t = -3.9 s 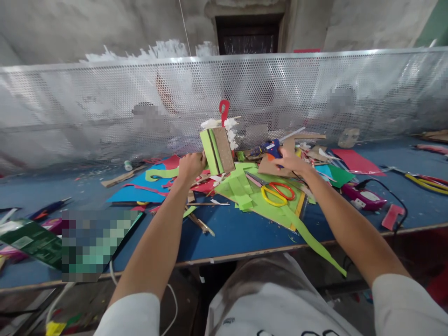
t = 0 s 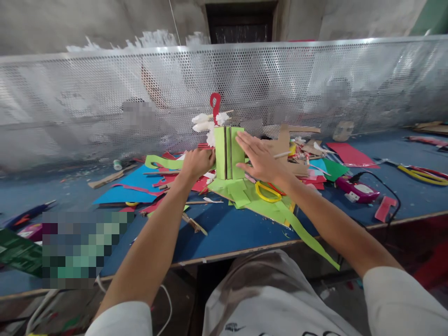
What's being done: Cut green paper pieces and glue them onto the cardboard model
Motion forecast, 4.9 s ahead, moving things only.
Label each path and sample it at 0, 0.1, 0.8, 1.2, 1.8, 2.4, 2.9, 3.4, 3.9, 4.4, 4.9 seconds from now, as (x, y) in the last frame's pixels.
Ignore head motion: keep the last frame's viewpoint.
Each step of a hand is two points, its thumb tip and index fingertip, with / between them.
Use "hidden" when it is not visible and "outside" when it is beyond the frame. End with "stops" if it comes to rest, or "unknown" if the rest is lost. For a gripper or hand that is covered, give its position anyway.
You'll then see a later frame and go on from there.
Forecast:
green and brown cardboard model: (229, 153) (229, 152) (213, 145) (226, 161) (212, 146) (223, 154) (222, 156) (227, 155) (222, 170) (222, 159) (225, 160)
green paper rectangle: (238, 153) (238, 152) (219, 143) (235, 163) (217, 146) (231, 153) (230, 156) (237, 165) (213, 168) (212, 162) (216, 163)
left hand: (214, 151)/(208, 159) (214, 151)/(208, 159) (202, 150)/(200, 161) (214, 156)/(206, 161) (200, 152)/(198, 163) (210, 154)/(206, 164) (206, 153)/(203, 160) (211, 154)/(208, 157) (214, 154)/(210, 165) (203, 148)/(205, 154) (207, 147)/(207, 153)
right hand: (238, 163)/(233, 138) (238, 164)/(232, 137) (238, 187)/(220, 177) (236, 168)/(233, 138) (234, 192)/(216, 188) (228, 187)/(216, 158) (233, 161)/(236, 142) (234, 165)/(238, 142) (240, 176)/(223, 175) (243, 163)/(232, 146) (241, 158)/(234, 140)

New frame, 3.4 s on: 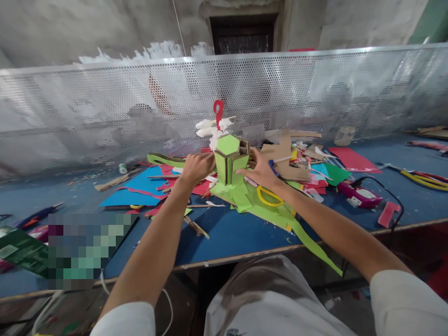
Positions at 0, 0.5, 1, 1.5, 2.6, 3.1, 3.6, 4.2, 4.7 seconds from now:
green and brown cardboard model: (230, 160) (225, 175) (225, 163) (228, 165) (218, 164) (222, 161) (227, 165) (229, 167) (224, 163)
blue hot glue gun: (271, 167) (271, 167) (271, 167) (271, 167) (269, 163) (268, 136) (263, 140) (257, 146) (253, 151)
green paper rectangle: (239, 169) (216, 172) (215, 166) (219, 167) (210, 166) (214, 163) (220, 166) (222, 167) (216, 165)
left hand: (215, 159)/(211, 162) (217, 158)/(213, 169) (206, 152)/(208, 159) (210, 152)/(210, 158) (199, 154)/(198, 160) (202, 150)/(201, 156) (208, 151)/(206, 156) (211, 151)/(209, 156) (205, 150)/(203, 155)
right hand: (237, 169)/(240, 147) (242, 180)/(226, 179) (245, 167)/(235, 150) (244, 162)/(236, 145) (264, 165)/(274, 171) (266, 144)/(265, 147) unknown

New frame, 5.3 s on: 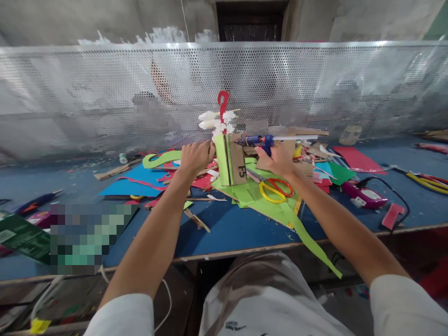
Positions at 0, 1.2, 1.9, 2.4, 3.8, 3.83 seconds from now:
green and brown cardboard model: (230, 160) (224, 158) (221, 157) stops
blue hot glue gun: (262, 142) (256, 153) (255, 157) (255, 161) stops
green paper rectangle: (223, 161) (217, 159) (213, 158) stops
left hand: (212, 144)/(208, 149) (205, 144)/(202, 150) (201, 144)/(199, 151) stops
right hand: (255, 148)/(262, 156) (249, 160)/(260, 165) (248, 164)/(262, 168) (251, 169)/(262, 169) stops

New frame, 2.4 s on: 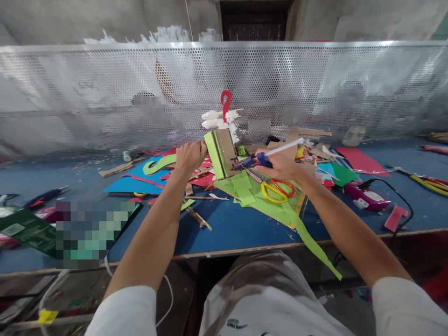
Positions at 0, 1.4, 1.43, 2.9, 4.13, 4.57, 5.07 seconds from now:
green and brown cardboard model: (222, 154) (221, 154) (221, 154) (222, 154) (228, 164) (228, 163) (225, 160)
blue hot glue gun: (258, 161) (256, 162) (256, 162) (264, 157) (271, 143) (270, 144) (266, 154)
left hand: (202, 142)/(201, 150) (202, 143)/(200, 150) (202, 142)/(200, 150) (202, 143)/(200, 151) (211, 146)/(209, 152) (211, 146)/(209, 152) (207, 145)/(204, 152)
right hand: (253, 168)/(264, 169) (253, 170)/(261, 168) (253, 170)/(261, 168) (260, 164)/(269, 166) (264, 149)/(270, 153) (262, 149)/(268, 153) (260, 161)/(266, 161)

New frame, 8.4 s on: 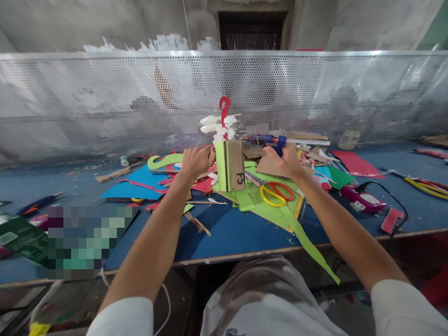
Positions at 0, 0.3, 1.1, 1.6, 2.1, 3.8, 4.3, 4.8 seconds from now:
blue hot glue gun: (274, 143) (265, 148) (268, 145) (271, 145) (265, 148) (262, 150) (264, 148) (266, 146)
right hand: (266, 147)/(268, 154) (258, 154)/(263, 153) (259, 150)/(264, 158) (262, 150)/(266, 156) (257, 154)/(259, 156) (254, 157)/(262, 163) unknown

